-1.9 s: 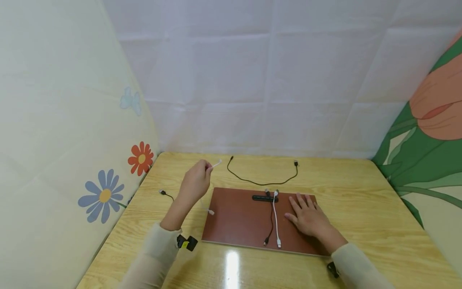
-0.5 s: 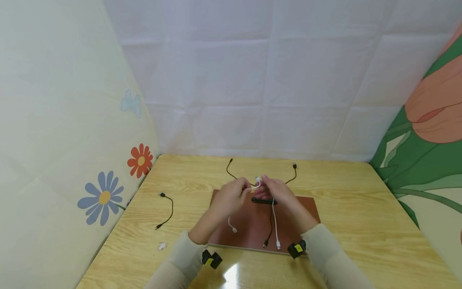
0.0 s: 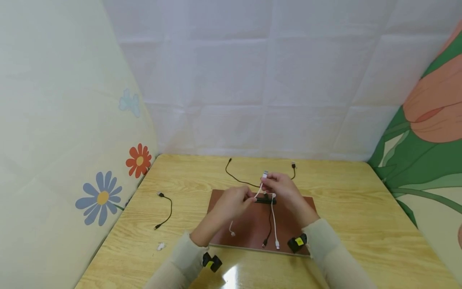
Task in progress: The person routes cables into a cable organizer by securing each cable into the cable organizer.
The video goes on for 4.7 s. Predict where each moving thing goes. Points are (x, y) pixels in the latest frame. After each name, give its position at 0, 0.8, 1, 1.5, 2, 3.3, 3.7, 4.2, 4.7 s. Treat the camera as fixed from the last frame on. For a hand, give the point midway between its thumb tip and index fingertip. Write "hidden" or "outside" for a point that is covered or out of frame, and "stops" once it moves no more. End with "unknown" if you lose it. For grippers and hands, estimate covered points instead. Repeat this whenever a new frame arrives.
white USB cable: (256, 197) (257, 213) (258, 217) (259, 221) (261, 220) (262, 221) stops
left hand: (256, 201) (257, 220) (259, 223) (261, 228) (261, 233) (262, 236) stops
right hand: (264, 181) (266, 193) stops

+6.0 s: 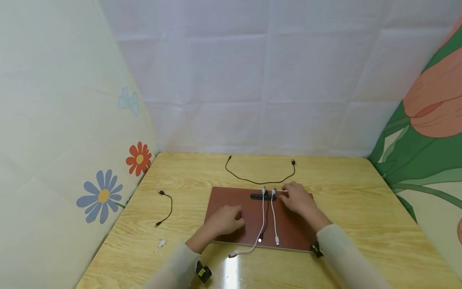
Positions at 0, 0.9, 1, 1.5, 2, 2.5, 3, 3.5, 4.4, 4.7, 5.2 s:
short black USB cable: (172, 207) (172, 207) (172, 207) (172, 207) (172, 207) (176, 203) (177, 202) (178, 203) (180, 203) (180, 200) (190, 195)
left hand: (244, 224) (205, 206) (200, 205) (183, 205) (172, 208) (170, 214) (170, 216) (171, 215) (169, 212) (173, 207) (185, 202)
right hand: (284, 194) (287, 204) stops

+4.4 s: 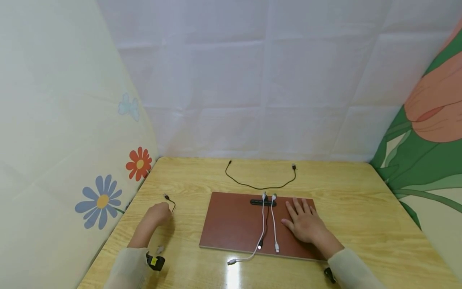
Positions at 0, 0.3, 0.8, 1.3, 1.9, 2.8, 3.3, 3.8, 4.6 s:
short black USB cable: (173, 210) (173, 206) (184, 202) (197, 201) (214, 200) (236, 202) (243, 212) (250, 216) (255, 216)
left hand: (168, 217) (172, 212) (184, 207) (198, 206) (215, 206) (237, 207) (243, 219) (249, 229) (256, 234)
right hand: (288, 213) (287, 212) (288, 212) (287, 212) (281, 207) (250, 195) (254, 196) (259, 198) (258, 200)

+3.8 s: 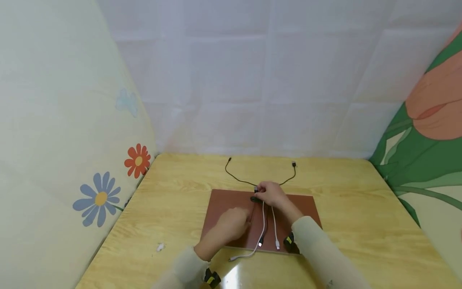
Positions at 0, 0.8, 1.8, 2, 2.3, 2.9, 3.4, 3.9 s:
left hand: (249, 226) (256, 231) (258, 232) (256, 233) (256, 233) (255, 233) (248, 218) (243, 192)
right hand: (259, 196) (258, 197) (261, 197) (261, 196) (261, 196) (264, 191) (278, 196) (285, 203)

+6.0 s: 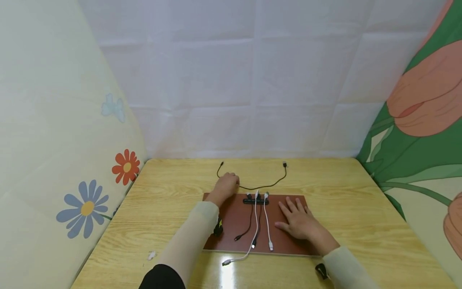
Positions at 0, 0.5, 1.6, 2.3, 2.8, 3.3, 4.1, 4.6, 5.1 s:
long black USB cable: (253, 189) (253, 188) (252, 177) (248, 173) (252, 186) (245, 207) (232, 225) (224, 230) (218, 239)
left hand: (239, 187) (239, 185) (241, 176) (247, 175) (251, 188) (241, 208) (229, 231) (215, 233) (217, 228)
right hand: (280, 214) (280, 214) (281, 209) (277, 188) (270, 175) (278, 170) (279, 170) (266, 174) (254, 183)

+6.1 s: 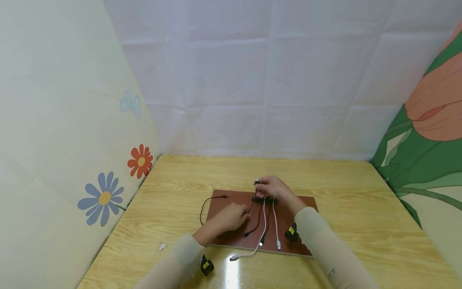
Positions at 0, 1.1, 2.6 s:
right hand: (257, 187) (256, 197) unknown

